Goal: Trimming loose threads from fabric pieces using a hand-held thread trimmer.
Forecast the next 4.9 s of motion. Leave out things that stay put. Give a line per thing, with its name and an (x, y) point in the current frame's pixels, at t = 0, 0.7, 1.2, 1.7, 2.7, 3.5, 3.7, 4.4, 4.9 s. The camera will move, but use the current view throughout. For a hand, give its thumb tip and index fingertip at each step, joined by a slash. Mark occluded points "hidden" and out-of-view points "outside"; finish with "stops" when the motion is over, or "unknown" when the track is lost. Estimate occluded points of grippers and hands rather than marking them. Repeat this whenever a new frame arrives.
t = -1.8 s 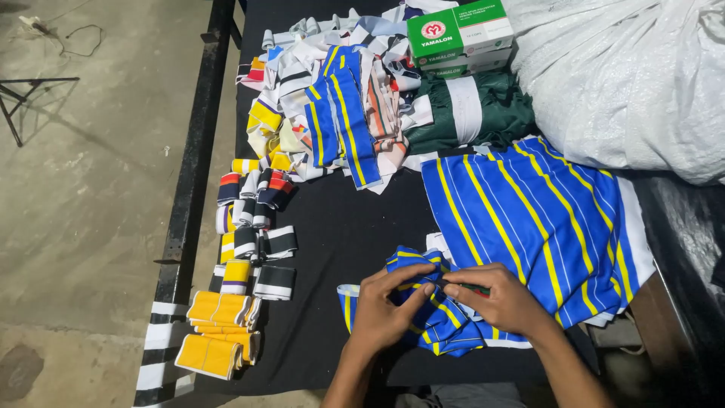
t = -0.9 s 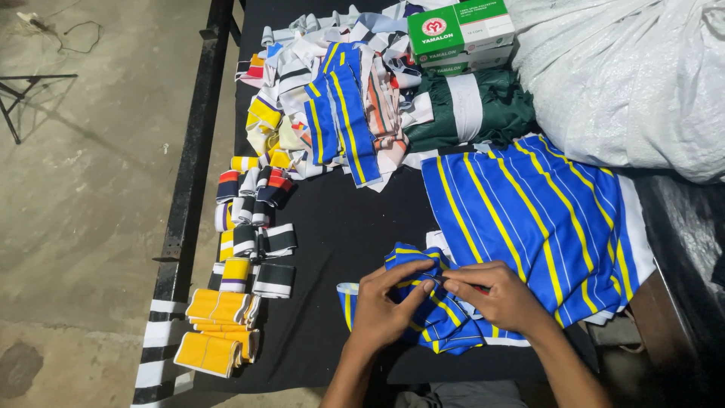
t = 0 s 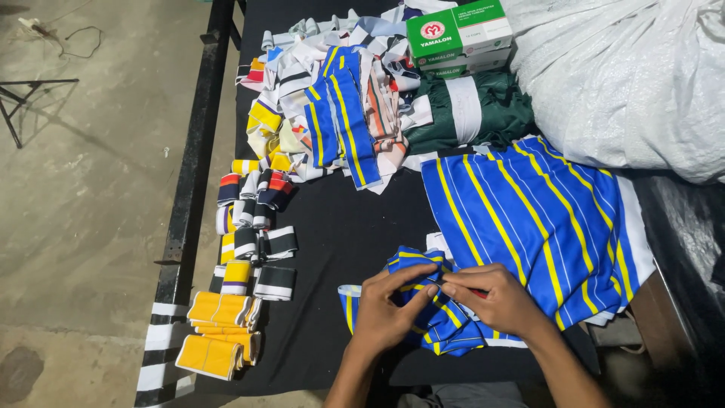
right hand: (445, 291)/(435, 280) (448, 290)/(437, 275) (445, 292)/(435, 283) (447, 293)/(437, 280) (447, 292)/(434, 279) (446, 294)/(436, 295) (445, 295)/(438, 299) (443, 294)/(436, 299) (441, 295)/(439, 306)

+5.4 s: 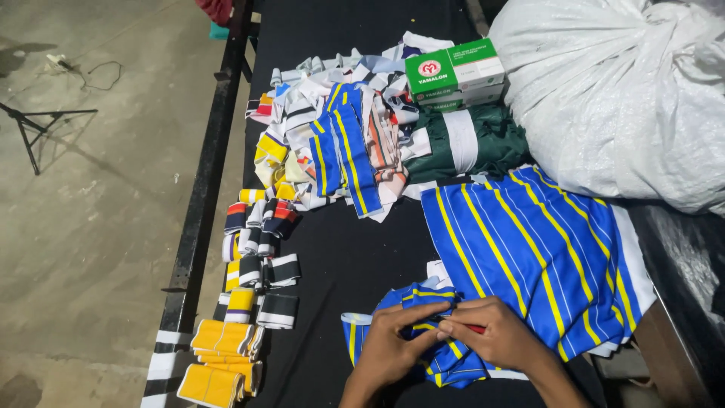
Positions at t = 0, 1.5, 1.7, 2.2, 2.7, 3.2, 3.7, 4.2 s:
left hand: (445, 330)/(448, 305) (429, 313)/(430, 295) (430, 314)/(432, 299) (433, 318)/(434, 302) (433, 317)/(434, 305) (436, 319)/(436, 301) (436, 318)/(434, 298) (436, 316)/(432, 296)
right hand: (441, 328)/(436, 335) (448, 322)/(435, 308) (449, 322)/(437, 310) (448, 322)/(434, 310) (446, 325)/(432, 318) (447, 324)/(432, 315) (446, 321)/(433, 311) (445, 318)/(431, 305)

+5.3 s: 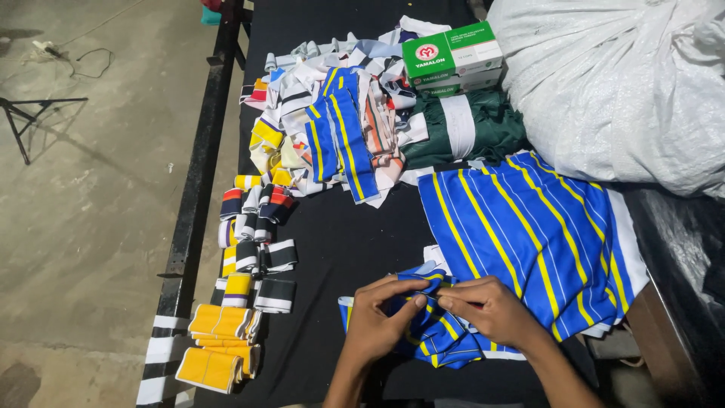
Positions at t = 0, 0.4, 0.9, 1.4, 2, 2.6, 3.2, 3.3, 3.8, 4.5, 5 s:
left hand: (425, 297)/(429, 282) (429, 300)/(433, 287) (431, 302)/(433, 286) (435, 305)/(438, 289) (422, 291)/(426, 275) (421, 291)/(423, 282) (428, 304)/(432, 292) (430, 304)/(433, 292) (430, 305)/(432, 292) (436, 310)/(438, 293) (436, 310)/(437, 291)

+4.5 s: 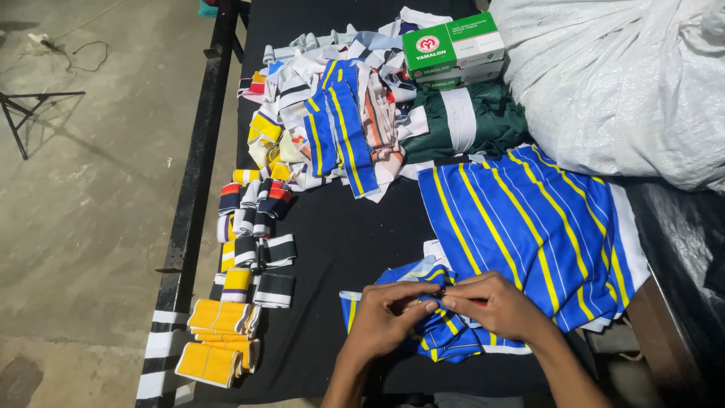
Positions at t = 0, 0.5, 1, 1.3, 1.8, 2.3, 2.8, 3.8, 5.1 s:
red and green thread snips: (472, 299) (470, 301) (466, 302) (467, 295) (484, 245) (487, 252) stops
blue fabric strip with yellow stripe: (426, 277) (427, 278) (425, 280) (420, 280) (402, 268) (388, 279) (406, 265) (473, 313) (444, 316)
blue and yellow striped fabric piece: (434, 325) (433, 325) (433, 327) (431, 325) (419, 323) (412, 329) stops
left hand: (435, 305)/(438, 289) (436, 306)/(437, 286) (438, 308)/(441, 287) (425, 295)/(429, 279) (376, 269)/(369, 264) (328, 270)/(320, 266) (276, 235)/(272, 227) (425, 289)/(447, 269) (416, 312)/(427, 284)
right hand: (443, 306)/(432, 302) (442, 306)/(430, 301) (445, 303)/(437, 304) (451, 302)/(438, 289) (490, 258)/(485, 228) (422, 334)/(418, 339) (527, 321)/(517, 313) (542, 355)/(511, 341) (457, 314)/(450, 297)

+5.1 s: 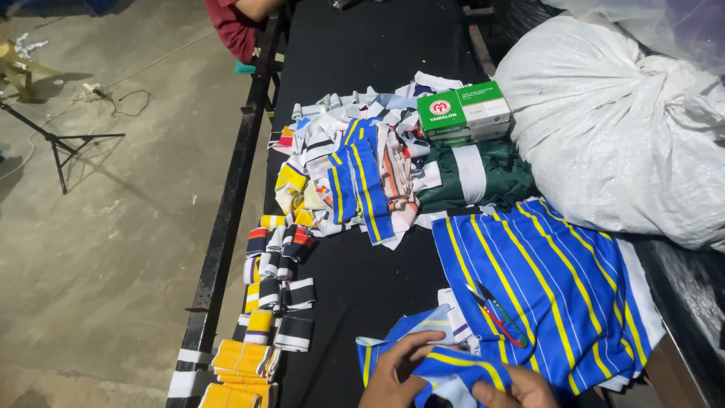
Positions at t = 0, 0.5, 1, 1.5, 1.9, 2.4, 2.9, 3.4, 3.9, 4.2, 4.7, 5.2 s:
blue fabric strip with yellow stripe: (459, 368) (337, 159) stops
blue and yellow striped fabric piece: (406, 346) (406, 346) (439, 366) (437, 342) (418, 336) (394, 333) (435, 349) (433, 348) (386, 345) (417, 346) (439, 370) (438, 359)
left hand: (432, 362)/(442, 335) (429, 353)/(438, 336) (425, 338)/(427, 338) (386, 299)/(395, 290) (451, 341)/(453, 322) (373, 309)/(378, 315) (424, 336)/(425, 340) (450, 347)/(453, 345) (336, 329)/(363, 330) (383, 318)/(400, 330) (433, 336)/(444, 342) (395, 337)/(374, 346)
right hand: (471, 366)/(465, 348) (379, 219)/(379, 196) (447, 339)/(432, 322) (467, 327)/(455, 313) (450, 344)/(442, 338) (461, 349)/(458, 349) (458, 353)/(466, 352) (451, 364)/(446, 339) (456, 365)/(446, 358) (451, 361)/(449, 355) (468, 349)/(455, 303) (510, 313)/(500, 314)

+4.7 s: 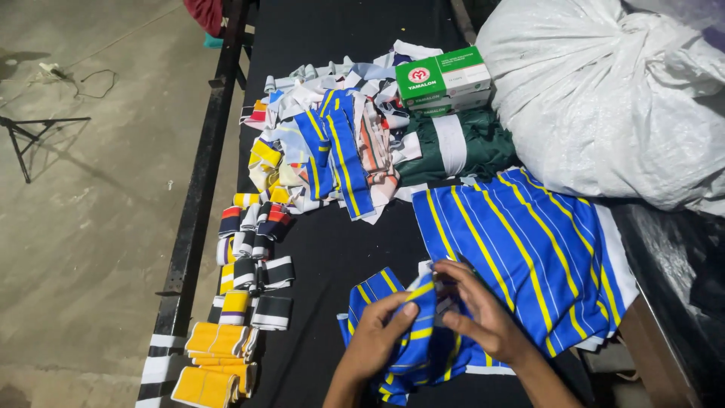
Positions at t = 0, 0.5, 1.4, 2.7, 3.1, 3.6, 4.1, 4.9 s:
red and green thread snips: (470, 267) (470, 267) (470, 267) (465, 282) (462, 260) hidden hidden hidden
blue and yellow striped fabric piece: (417, 334) (417, 324) (409, 310) (385, 316) stops
left hand: (414, 304)/(425, 310) (376, 308)/(355, 318) (368, 289)/(370, 271) (410, 299)/(427, 285) (417, 294)/(427, 286) (420, 297)/(432, 292) (422, 299)/(434, 295) (430, 301)/(430, 297)
right hand: (448, 314)/(435, 271) (490, 278)/(480, 279) (472, 288)/(461, 274) (467, 298)/(465, 284) (480, 270)/(461, 265) (504, 272)/(506, 313) (496, 265)/(493, 306) (467, 279)/(481, 313)

